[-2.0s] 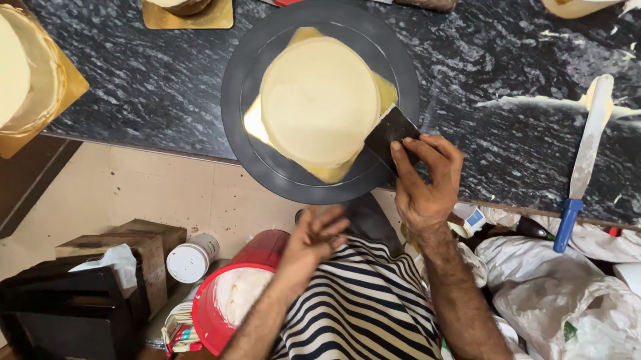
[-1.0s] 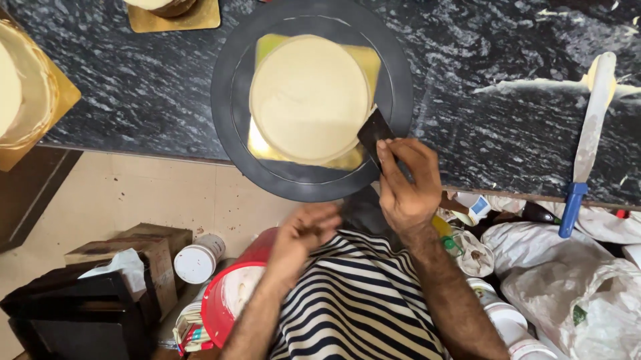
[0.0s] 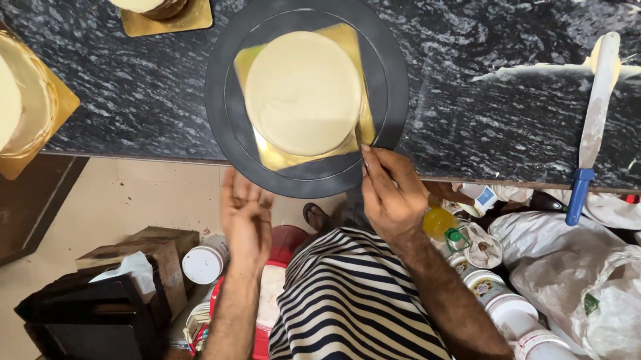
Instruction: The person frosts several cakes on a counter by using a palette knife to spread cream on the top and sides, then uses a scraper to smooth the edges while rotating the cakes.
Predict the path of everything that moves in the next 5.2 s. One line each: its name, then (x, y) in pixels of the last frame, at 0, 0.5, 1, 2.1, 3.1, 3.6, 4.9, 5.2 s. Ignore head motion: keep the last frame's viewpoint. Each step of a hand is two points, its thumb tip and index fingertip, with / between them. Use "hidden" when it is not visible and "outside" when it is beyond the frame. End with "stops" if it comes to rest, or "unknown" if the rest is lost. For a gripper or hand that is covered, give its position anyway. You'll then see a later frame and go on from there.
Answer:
dark grey round turntable: (306, 95) (310, 94) (301, 84) (304, 90) (299, 80) (303, 86) (332, 93) (328, 92)
cream frosted cake on gold board: (302, 93) (304, 88) (294, 76) (294, 76) (294, 76) (296, 84) (344, 90) (337, 88)
black rectangular scraper: (361, 145) (362, 147) (486, 149) hidden (420, 36) stops
white triangular comb scraper: hidden hidden outside outside outside outside (441, 123) (441, 124)
left hand: (276, 217)/(257, 173) (294, 223)/(277, 178) (265, 170)/(257, 162) (279, 157)/(271, 146) (264, 146)/(253, 132) (235, 124)/(228, 115) (310, 206)/(284, 166) (351, 226)/(345, 189)
right hand: (367, 165)/(365, 146) (364, 168)/(363, 148) (481, 164)/(482, 146) outside outside outside (421, 160)/(430, 149) (422, 160)/(430, 149)

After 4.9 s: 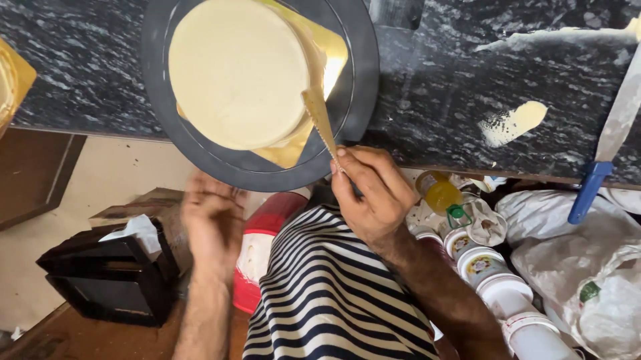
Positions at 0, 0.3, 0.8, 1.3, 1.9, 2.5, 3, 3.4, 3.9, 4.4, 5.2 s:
dark grey round turntable: (260, 75) (258, 73) (265, 71) (267, 71) (250, 33) (254, 50) (261, 44) (260, 23) (261, 24) (267, 25) (276, 27)
cream frosted cake on gold board: (241, 74) (239, 71) (245, 70) (252, 69) (230, 16) (237, 35) (248, 41) (247, 19) (247, 3) (252, 10) (259, 8)
black rectangular scraper: (397, 12) (397, 12) (397, 12) (397, 12) (397, 12) (397, 12) (445, 10) (414, 44) (398, 45) (397, 52) (389, 65)
white triangular comb scraper: (322, 122) (320, 123) (324, 127) (329, 128) (449, 80) outside outside stops
left hand: (232, 203)/(208, 157) (282, 226)/(282, 183) (281, 232)/(280, 187) (305, 229)/(303, 180) (211, 127)/(213, 119) (211, 126)/(211, 114) (159, 55)/(165, 51) outside (292, 178)/(293, 161) (277, 194)/(259, 141) (278, 193)/(273, 152)
right hand: (337, 160)/(340, 148) (337, 160)/(339, 149) (342, 164)/(343, 153) (344, 166)/(345, 155) (447, 123)/(448, 110) outside (425, 3)/outside (380, 17)/outside (362, 18)/outside (363, 25)/(382, 6) (358, 36)/(378, 20)

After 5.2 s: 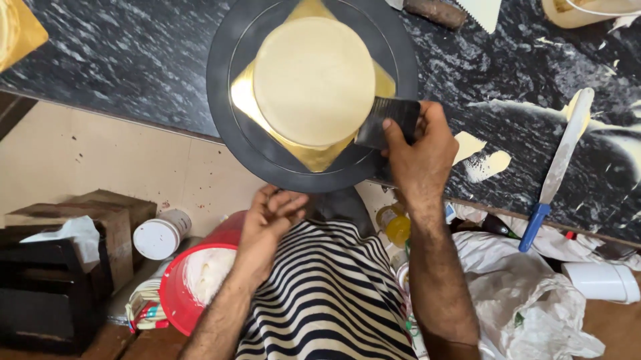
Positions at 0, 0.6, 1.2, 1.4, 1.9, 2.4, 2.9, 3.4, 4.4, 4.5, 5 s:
dark grey round turntable: (312, 87) (313, 88) (323, 98) (320, 100) (320, 104) (323, 105) (321, 104) (321, 105) (322, 104) stops
cream frosted cake on gold board: (314, 82) (305, 88) (302, 95) (299, 96) (298, 104) (299, 105) (295, 103) (296, 106) stops
black rectangular scraper: (388, 124) (486, 98) (398, 148) (401, 151) (400, 155) (395, 155) (394, 153) (399, 154) (429, 143) (412, 157) (400, 157)
left hand: (292, 226)/(290, 188) (255, 200)/(251, 164) (249, 192)/(241, 151) (254, 197)/(247, 158) (266, 211)/(257, 172) (273, 219)/(267, 179) (272, 221)/(263, 178) (272, 221)/(264, 178) (272, 218)/(261, 172) stops
right hand: (388, 119)/(405, 111) (478, 116)/(480, 108) (419, 175)/(430, 166) (419, 174)/(433, 165) (424, 175)/(433, 167) (424, 175)/(428, 172) (417, 175)/(424, 168) (416, 178)/(426, 169) (427, 174)/(434, 168) (424, 175)/(433, 169) (416, 176)/(422, 177)

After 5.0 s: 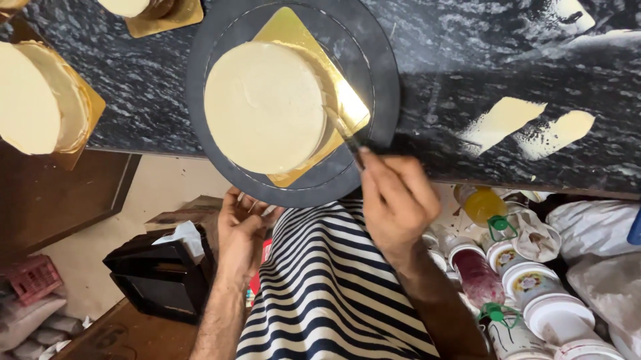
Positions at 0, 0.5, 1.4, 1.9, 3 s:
dark grey round turntable: (293, 98) (287, 102) (286, 98) (284, 99) (283, 90)
cream frosted cake on gold board: (266, 107) (263, 110) (264, 104) (262, 103) (288, 85)
black rectangular scraper: (348, 138) (344, 138) (344, 137) (342, 139) (397, 30)
left hand: (258, 222)/(244, 180) (256, 223)/(244, 182) (260, 224)/(250, 180) (263, 222)/(252, 177) (249, 168)/(250, 155)
right hand: (377, 155)/(379, 155) (370, 156)/(374, 145) (381, 154)/(381, 151) (371, 157)/(373, 147) (388, 121)/(387, 99)

